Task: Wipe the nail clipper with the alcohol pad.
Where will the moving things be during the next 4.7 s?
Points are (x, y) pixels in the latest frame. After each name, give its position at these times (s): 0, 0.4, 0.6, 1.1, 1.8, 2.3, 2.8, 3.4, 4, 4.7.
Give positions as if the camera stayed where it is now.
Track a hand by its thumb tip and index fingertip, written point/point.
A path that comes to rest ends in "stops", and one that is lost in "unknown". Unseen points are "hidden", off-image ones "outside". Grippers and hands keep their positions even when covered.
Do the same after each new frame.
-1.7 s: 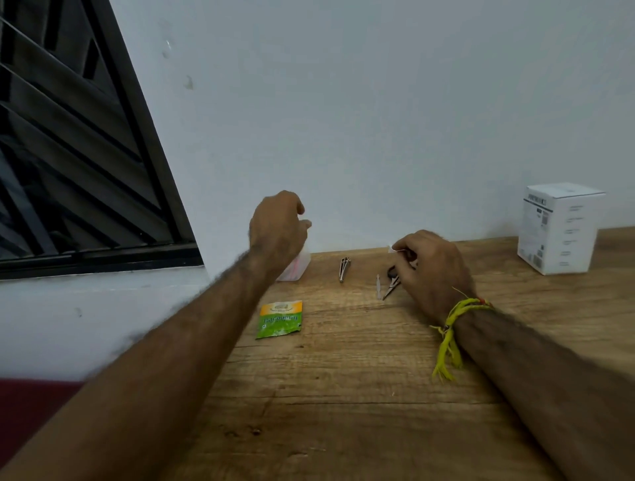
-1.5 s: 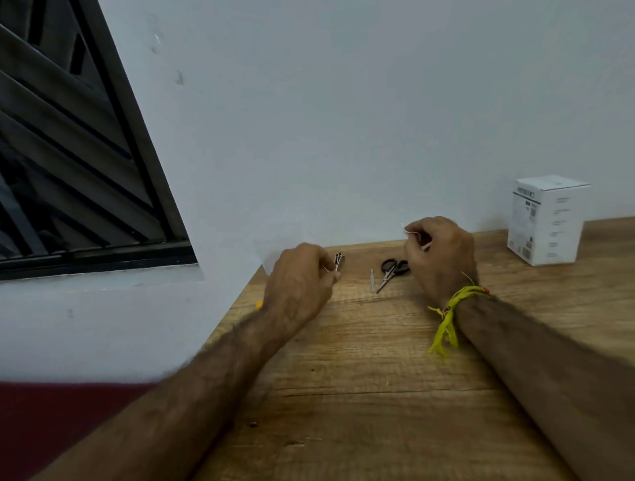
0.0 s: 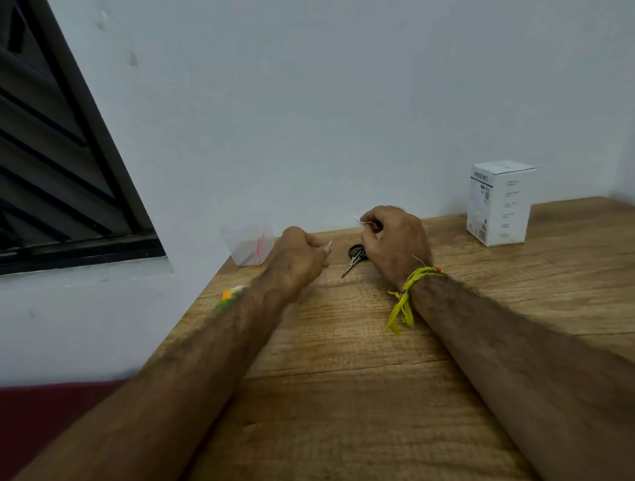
white alcohol pad: (359, 220) (358, 226) (356, 228) (356, 229) (333, 245) (337, 237) (340, 234) (338, 243) (337, 246) (335, 257)
slim flat metal manicure tool: (328, 246) (325, 259) (324, 257) (339, 260) (339, 267) (339, 264) (343, 267) (340, 264) (335, 258) (330, 252)
left hand: (325, 247)/(321, 248) (329, 265)/(324, 260) (331, 265)/(325, 260) (348, 269)/(342, 261) (346, 271)/(341, 264) (347, 271)/(342, 264) (352, 275)/(345, 266) (349, 272)/(344, 263) (347, 272)/(336, 241) (344, 286)/(335, 239)
right hand: (367, 225)/(363, 219) (359, 230)/(359, 226) (358, 230)/(362, 231) (361, 233)/(360, 233) (346, 254)/(341, 251) (347, 252)/(342, 248) (351, 246)/(347, 244) (347, 254)/(343, 252) (345, 259)/(342, 258) (342, 267)/(336, 268)

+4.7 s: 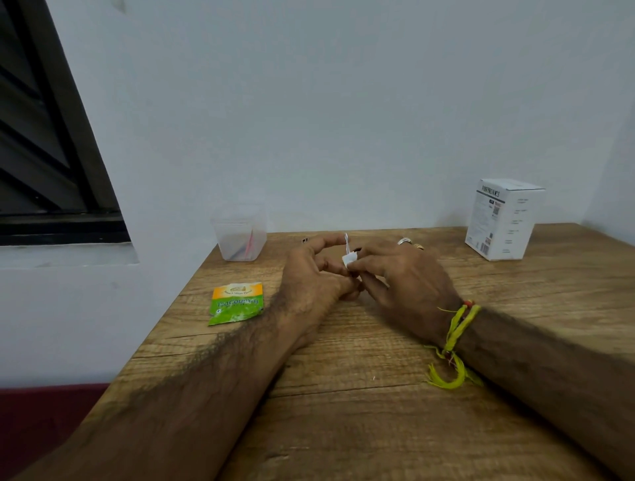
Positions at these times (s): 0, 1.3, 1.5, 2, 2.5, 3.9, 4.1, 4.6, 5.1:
white alcohol pad: (350, 259) (339, 276) (337, 273) (360, 237) (354, 251) (352, 243) (351, 243) (353, 237) (356, 226)
slim flat metal manicure tool: (348, 253) (328, 255) (327, 254) (345, 252) (358, 261) (356, 270) (354, 269) (355, 269) (359, 265)
left hand: (358, 290)/(350, 239) (324, 244)/(325, 249) (320, 242)/(321, 247) (347, 251)/(350, 252) (358, 265)/(369, 269) (361, 272)/(363, 268) (361, 271)/(361, 267) (362, 277)/(364, 271) (362, 277)/(362, 269)
right hand: (358, 270)/(349, 270) (351, 286)/(340, 286) (353, 285)/(339, 283) (371, 247)/(364, 240) (365, 254)/(356, 249) (361, 254)/(358, 252) (363, 257)/(357, 255) (363, 254)/(359, 250) (371, 238)/(366, 232)

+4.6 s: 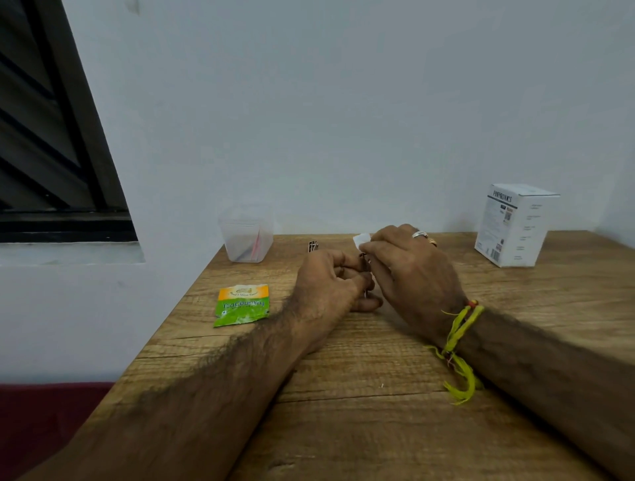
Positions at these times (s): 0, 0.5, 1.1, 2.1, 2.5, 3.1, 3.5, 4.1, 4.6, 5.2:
white alcohol pad: (362, 241) (365, 229) (363, 252) (357, 258) (364, 262) (356, 279) (351, 277) (352, 293) (361, 264) (361, 229)
slim flat metal manicure tool: (364, 273) (367, 269) (365, 272) (359, 266) (365, 273) (355, 270) (351, 275) (347, 271) (338, 264) (341, 250)
left hand: (371, 281)/(373, 275) (371, 282)/(371, 273) (372, 279)/(366, 259) (368, 286)/(359, 253) (368, 290)/(366, 259) (355, 256)/(352, 263) (348, 256)/(348, 262) (343, 254)/(344, 262) (330, 244)/(331, 252) (337, 266)/(343, 257)
right hand: (372, 258)/(368, 254) (380, 242)/(375, 235) (373, 267)/(365, 261) (370, 272)/(360, 270) (375, 274)/(365, 273) (377, 290)/(363, 291) (374, 293)/(364, 293) (368, 304)/(357, 301) (381, 272)/(372, 267) (365, 233)/(360, 228)

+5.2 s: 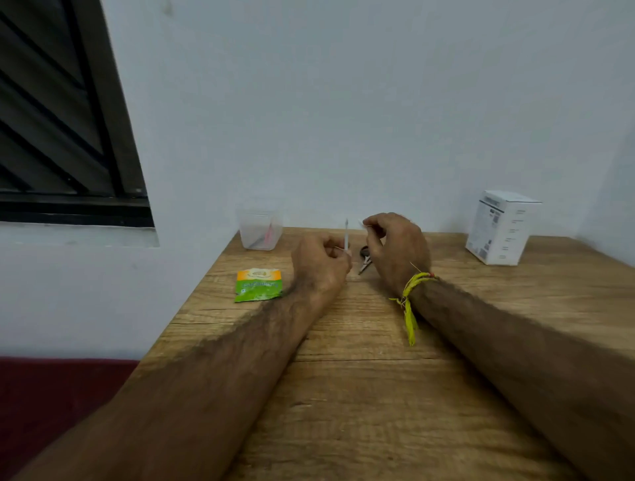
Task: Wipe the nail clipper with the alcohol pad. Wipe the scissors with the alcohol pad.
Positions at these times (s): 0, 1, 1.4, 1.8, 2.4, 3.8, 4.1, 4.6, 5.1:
white alcohol pad: (364, 224) (359, 223) (383, 210) (408, 210) (405, 210) (385, 206) (381, 213) (360, 214) (355, 221)
small black-handled scissors: (365, 260) (365, 260) (365, 260) (365, 260) (372, 266) (346, 233) (346, 238) (359, 242) (352, 241)
left hand: (342, 256)/(348, 248) (251, 193)/(243, 183) (297, 200)/(288, 190) (369, 245)/(360, 246) (366, 266)/(359, 253) (365, 258)/(350, 235) (365, 254)/(356, 246) (375, 257)/(365, 230) (372, 255)/(362, 233)
right hand: (368, 228)/(363, 223) (368, 225)/(363, 219) (392, 214)/(390, 204) (414, 214)/(410, 209) (411, 214)/(406, 208) (389, 209)/(387, 204) (389, 215)/(386, 212) (375, 223)/(370, 218) (367, 232)/(361, 225)

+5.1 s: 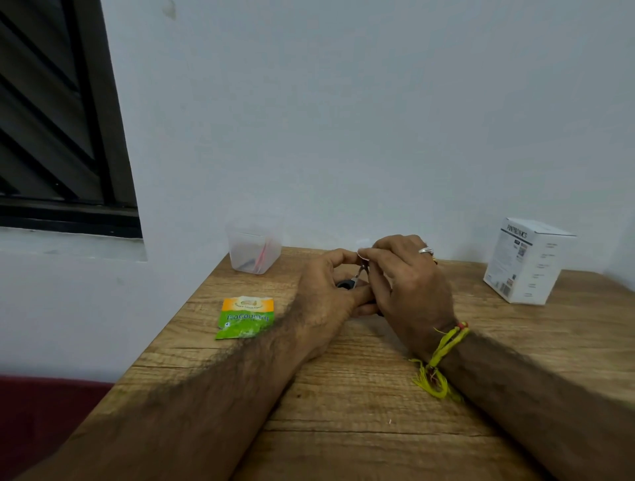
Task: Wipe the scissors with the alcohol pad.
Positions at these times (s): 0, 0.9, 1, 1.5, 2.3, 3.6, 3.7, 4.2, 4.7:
white alcohol pad: (363, 248) (369, 244) (366, 240) (375, 236) (364, 249) (366, 258) (364, 255) (365, 260) (360, 259)
right hand: (376, 261)/(369, 252) (379, 255)/(373, 248) (381, 255)/(373, 247) (387, 252)/(380, 244) (371, 265)/(368, 255) (379, 262)/(375, 257) (382, 259)/(378, 254) (378, 264)/(378, 262) (371, 270)/(369, 264)

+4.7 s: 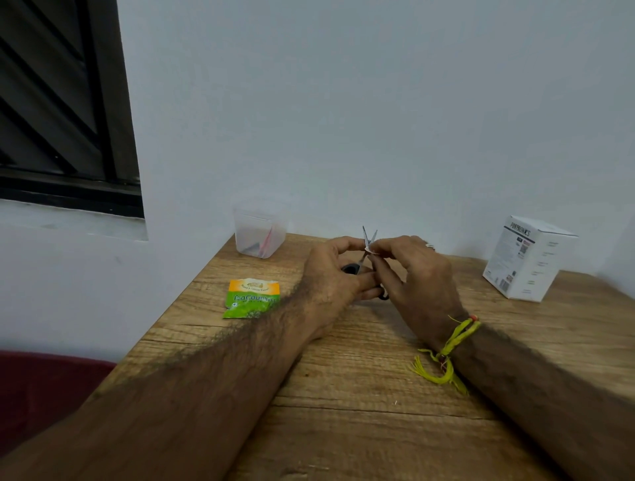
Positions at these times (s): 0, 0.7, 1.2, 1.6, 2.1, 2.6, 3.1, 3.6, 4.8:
white alcohol pad: (368, 247) (369, 252) (373, 255) (382, 263) (387, 266) (383, 274) (383, 284) (382, 292) (395, 279)
small black-handled scissors: (365, 259) (366, 258) (369, 256) (382, 267) (377, 263) (378, 266) (378, 267) (375, 264) (373, 263)
left hand: (385, 279)/(374, 250) (377, 280)/(372, 246) (382, 276)/(377, 245) (376, 262)/(386, 255) (369, 258)/(376, 248) (371, 261)/(380, 251) (371, 262)/(380, 252) (368, 260)/(376, 249) (366, 256)/(370, 246)
right hand: (379, 258)/(377, 252) (381, 260)/(374, 256) (387, 262)/(380, 259) (393, 268)/(385, 266) (400, 268)/(395, 266) (395, 279)/(390, 278) (396, 287)/(392, 287) (390, 293)/(390, 294) (402, 283)/(400, 282)

